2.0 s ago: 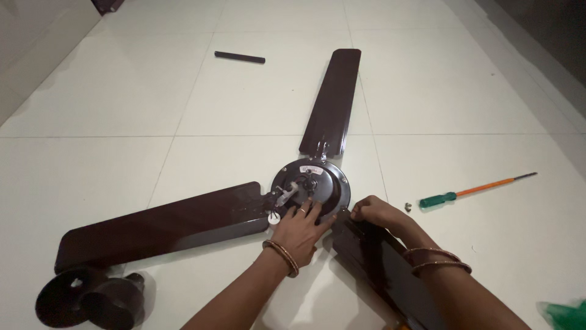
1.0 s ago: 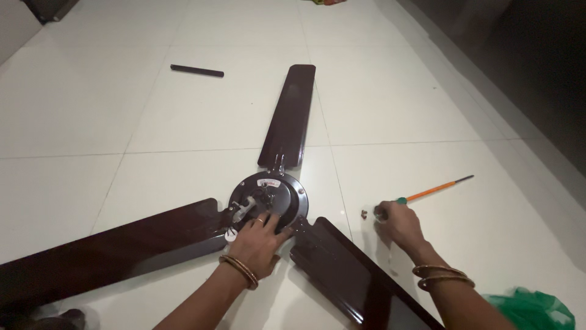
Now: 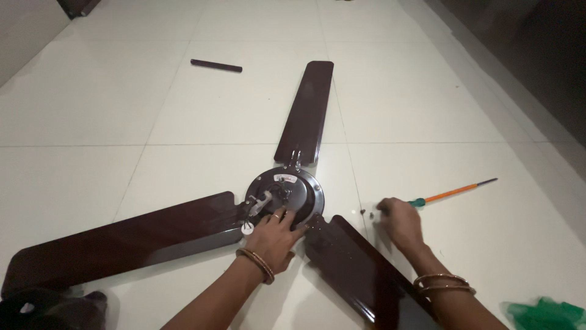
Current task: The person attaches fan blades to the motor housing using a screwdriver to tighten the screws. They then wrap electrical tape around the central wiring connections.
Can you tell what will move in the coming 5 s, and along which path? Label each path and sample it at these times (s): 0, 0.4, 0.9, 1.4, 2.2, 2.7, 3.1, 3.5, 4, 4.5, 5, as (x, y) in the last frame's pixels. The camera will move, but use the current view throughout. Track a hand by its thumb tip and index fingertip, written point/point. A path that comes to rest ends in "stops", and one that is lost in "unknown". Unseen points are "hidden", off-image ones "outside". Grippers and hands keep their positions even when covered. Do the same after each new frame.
dark brown fan blade: (371, 280) (371, 280) (371, 280) (361, 287) (362, 286) (362, 286) (359, 286) (363, 287) (366, 285) stops
small metal screw: (372, 215) (373, 213) (374, 210) (329, 221) (316, 219) hidden hidden hidden hidden hidden hidden
left hand: (290, 256)/(304, 224) (291, 254)/(306, 225) (291, 254)/(305, 225) (307, 249)/(304, 246) (320, 246)/(319, 245) stops
right hand: (384, 216)/(378, 209) (375, 217)/(371, 208) (374, 215)/(373, 211) (332, 220)/(329, 217) (320, 219)/(318, 216) (320, 223)/(316, 217) (316, 231)/(307, 222) (317, 226)/(314, 223) (314, 222)/(315, 222) (316, 227)/(312, 220) (315, 222)/(310, 218)

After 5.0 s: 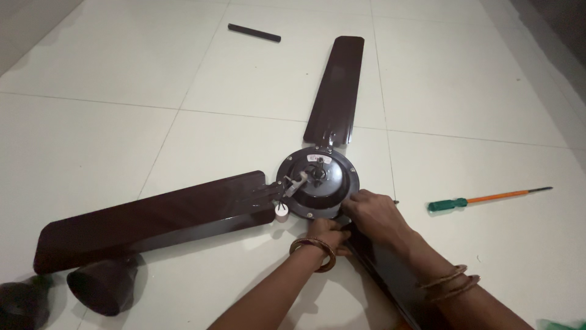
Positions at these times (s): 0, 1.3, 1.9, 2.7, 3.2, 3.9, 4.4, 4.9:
dark brown fan blade: (394, 278) (395, 276) (394, 275) (401, 271) (418, 275) stops
left hand: (349, 233)/(348, 232) (350, 232)/(348, 229) (349, 232)/(347, 231) (352, 229)/(349, 229) (348, 204)/(340, 203) (350, 205)/(347, 200) (348, 204)/(345, 203) (348, 206)/(352, 202)
right hand: (351, 210)/(345, 205) (355, 211)/(347, 206) (359, 208)/(350, 197) (389, 308)/(399, 235) (406, 302)/(405, 228) stops

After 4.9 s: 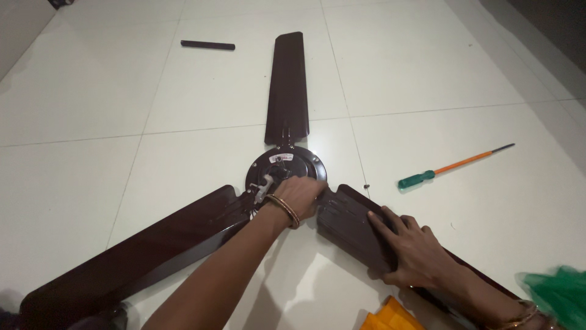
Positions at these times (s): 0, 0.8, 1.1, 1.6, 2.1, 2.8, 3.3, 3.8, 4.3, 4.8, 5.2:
dark brown fan blade: (398, 253) (399, 254) (399, 253) (400, 251) (400, 246) (395, 241) (395, 241) (395, 241) (397, 251) (389, 251) (386, 251)
small metal screw: (366, 186) (366, 186) (366, 186) (366, 186) (366, 186) (366, 186) (354, 185) (342, 183) (329, 181) stops
left hand: (314, 200)/(317, 195) (313, 198)/(312, 197) (312, 202)/(319, 194) (311, 202)/(319, 192) (312, 200)/(317, 194) (355, 159)/(357, 155) (319, 154)/(324, 151) (322, 198)/(316, 201) (331, 219)/(326, 217) (332, 223)/(336, 224) (331, 223)/(336, 226)
right hand: (383, 283)/(372, 211) (383, 285)/(374, 215) (381, 282)/(373, 211) (390, 273)/(371, 206) (383, 281)/(373, 207) (411, 181)/(404, 167) (372, 187)/(375, 188) (373, 190)/(372, 187) (335, 180)/(329, 172) (334, 185)/(324, 176) (330, 185)/(322, 175)

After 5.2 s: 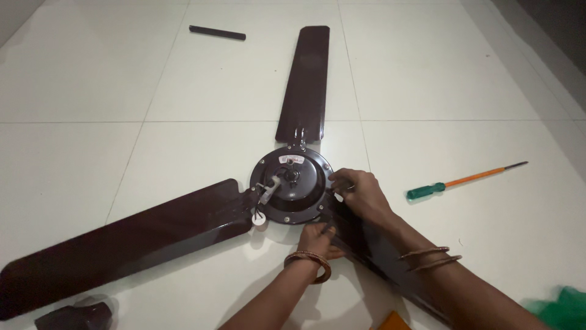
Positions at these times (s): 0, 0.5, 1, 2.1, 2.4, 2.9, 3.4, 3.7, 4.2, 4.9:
dark brown fan blade: (389, 259) (389, 262) (386, 263) (383, 269) (382, 268) (383, 268) (387, 272) (386, 274) (386, 273) (390, 272)
small metal screw: (331, 185) (330, 187) (327, 189) hidden hidden hidden hidden hidden hidden (329, 198)
left hand: (334, 227)/(339, 230) (333, 229)/(337, 231) (331, 230)/(337, 232) (326, 234)/(325, 224) stops
right hand: (338, 188)/(330, 178) (337, 191)/(330, 180) (333, 193)/(322, 182) (332, 201)/(327, 195) (338, 197)/(331, 190) (338, 198)/(326, 192) (331, 195)/(332, 195) (335, 198)/(326, 193) (338, 203)/(334, 195) (362, 193)/(371, 191)

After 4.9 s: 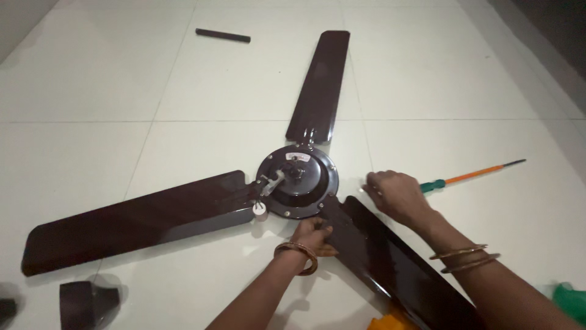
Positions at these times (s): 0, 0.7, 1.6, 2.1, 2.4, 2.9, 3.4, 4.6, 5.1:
dark brown fan blade: (392, 266) (394, 266) (402, 283) stops
green-handled orange screwdriver: (452, 180) (464, 182) (426, 187) (382, 193) (374, 191) (365, 189) (366, 185) (399, 165) (390, 171)
left hand: (331, 228)/(329, 222) (327, 233)/(320, 235) (432, 192)/(412, 193) (350, 167)/(369, 156) (354, 164)/(361, 155) (375, 140)/(375, 131) (424, 143)/(408, 121) (426, 91)/(395, 72) (371, 126)/(365, 126)
right hand: (365, 188)/(374, 187) (435, 196)/(429, 190) (468, 164)/(478, 112) (388, 166)/(402, 154) (380, 166)/(391, 156) (369, 168)/(381, 153) (373, 162)/(383, 134) (418, 146)/(423, 117) (396, 148)/(419, 143)

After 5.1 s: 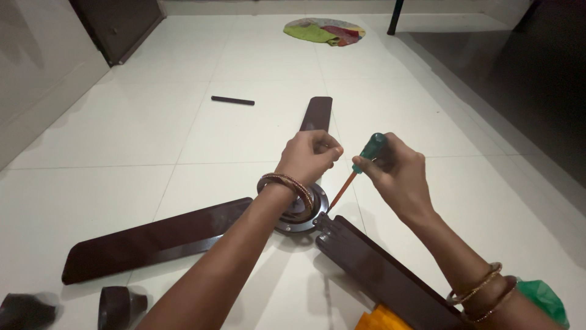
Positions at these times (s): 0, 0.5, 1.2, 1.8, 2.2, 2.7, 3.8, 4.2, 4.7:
green-handled orange screwdriver: (353, 175) (353, 173) (348, 172) (347, 169) (348, 170) (346, 171) (400, 200) (411, 216) (405, 212)
left hand: (340, 150)/(337, 152) (336, 150)/(333, 152) (368, 121)/(367, 125) (367, 135)/(369, 127) (366, 138)/(360, 133) (369, 144)/(357, 135) (317, 156)/(321, 148) (296, 179)/(300, 174) (293, 180)/(296, 178)
right hand: (354, 160)/(368, 158) (352, 159)/(368, 157) (350, 156)/(358, 143) (354, 154)/(352, 145) (350, 159)/(357, 144) (348, 164)/(349, 153) (377, 198)/(376, 190) (385, 216)/(388, 217) (327, 213)/(323, 209)

